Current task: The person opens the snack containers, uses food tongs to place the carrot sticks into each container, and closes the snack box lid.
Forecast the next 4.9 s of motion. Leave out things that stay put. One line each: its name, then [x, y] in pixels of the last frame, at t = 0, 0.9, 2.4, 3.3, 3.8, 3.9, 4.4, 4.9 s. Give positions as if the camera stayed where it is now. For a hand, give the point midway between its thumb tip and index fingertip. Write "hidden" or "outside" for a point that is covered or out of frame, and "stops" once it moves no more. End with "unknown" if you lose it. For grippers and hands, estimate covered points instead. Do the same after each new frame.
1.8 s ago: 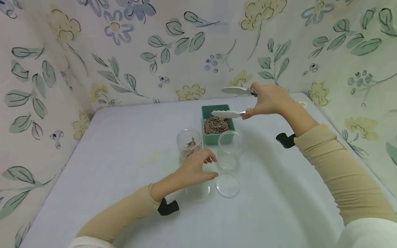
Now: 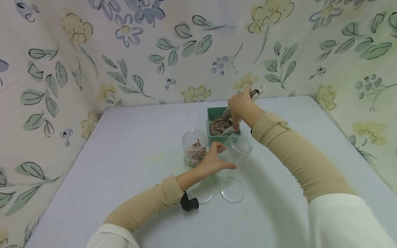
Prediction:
white-tipped metal tongs: [241, 109] [243, 116] [254, 114] [267, 122] [270, 134] [271, 134] [277, 135] [279, 135]
right hand: [234, 118] [237, 121] [251, 115] [268, 129] [272, 139] [275, 140] [284, 141] [285, 141]

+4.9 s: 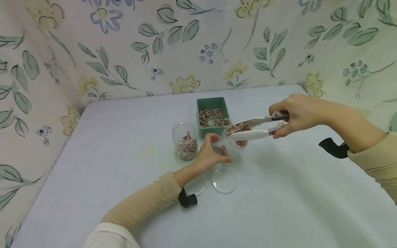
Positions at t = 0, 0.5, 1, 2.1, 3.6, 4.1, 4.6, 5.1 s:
white-tipped metal tongs: [269, 125] [262, 120] [260, 121] [224, 103] [255, 123] [254, 125] [266, 99] [255, 121]
clear plastic snack jar: [230, 145] [227, 144] [224, 144] stops
right hand: [275, 130] [268, 127] [268, 127] [222, 108] [262, 130] [262, 130] [269, 104] [258, 114]

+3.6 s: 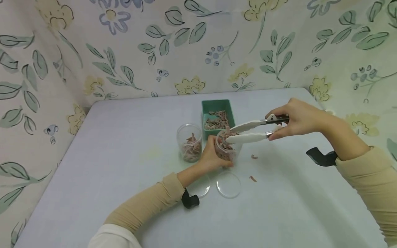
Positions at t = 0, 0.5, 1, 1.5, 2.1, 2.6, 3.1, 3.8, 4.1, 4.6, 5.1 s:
white-tipped metal tongs: [265, 128] [264, 129] [276, 103] [262, 124] [251, 133] [250, 134] [257, 125] stops
clear plastic snack jar: [190, 142] [190, 142] [190, 142] [190, 142] [190, 142] [190, 142] [190, 142] [190, 142] [191, 143] [185, 145] [198, 154]
clear round lid: [200, 186] [200, 186] [200, 186] [200, 186] [200, 186] [200, 186] [200, 186] [200, 186] [198, 185] [207, 144] [210, 149]
left hand: [227, 153] [226, 153] [227, 152] [227, 152] [228, 151] [228, 149] [205, 164] [177, 142] [191, 145] [188, 145] [200, 157]
right hand: [268, 133] [268, 134] [275, 108] [263, 117] [249, 122] [248, 120] [250, 108] [202, 168] [193, 187] [204, 148] [206, 151]

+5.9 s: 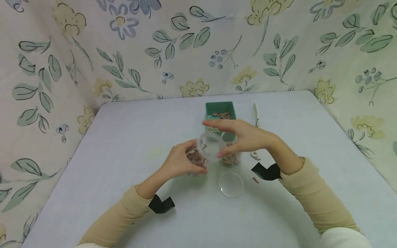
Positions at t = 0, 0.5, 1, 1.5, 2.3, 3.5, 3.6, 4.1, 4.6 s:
clear plastic snack jar: [203, 154] [201, 153] [201, 151] [196, 145] stops
clear plastic snack jar: [231, 152] [231, 152] [231, 152] [231, 152] [231, 152] [231, 152] [231, 152] [234, 149] [245, 169]
clear round lid: [211, 145] [209, 144] [208, 144] [198, 141] [194, 140] stops
clear round lid: [231, 185] [231, 185] [231, 185] [231, 185] [231, 183] [256, 129] [249, 130] [242, 140] [257, 155]
left hand: [205, 156] [204, 156] [202, 153] [198, 151] [196, 153] [223, 170] [224, 166] [233, 153] [239, 170]
right hand: [210, 140] [209, 140] [205, 141] [194, 145] [216, 182] [254, 128] [248, 128] [241, 138] [258, 154]

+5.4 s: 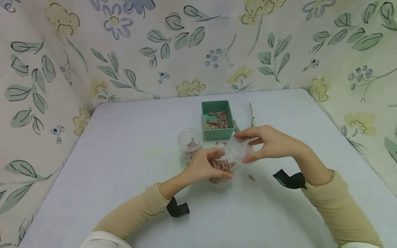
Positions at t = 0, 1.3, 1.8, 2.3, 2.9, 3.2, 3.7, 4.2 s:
clear plastic snack jar: [228, 161] [231, 170] [234, 176] [235, 182] [228, 157] [225, 157] [229, 156] [227, 147]
clear round lid: [241, 149] [244, 156] [247, 158] [249, 162] [239, 139] [234, 140] [239, 148] [229, 140]
left hand: [228, 165] [232, 170] [233, 174] [235, 180] [230, 157] [226, 156] [229, 160] [228, 151]
right hand: [239, 148] [240, 152] [247, 158] [249, 163] [237, 137] [238, 137] [239, 148] [227, 140]

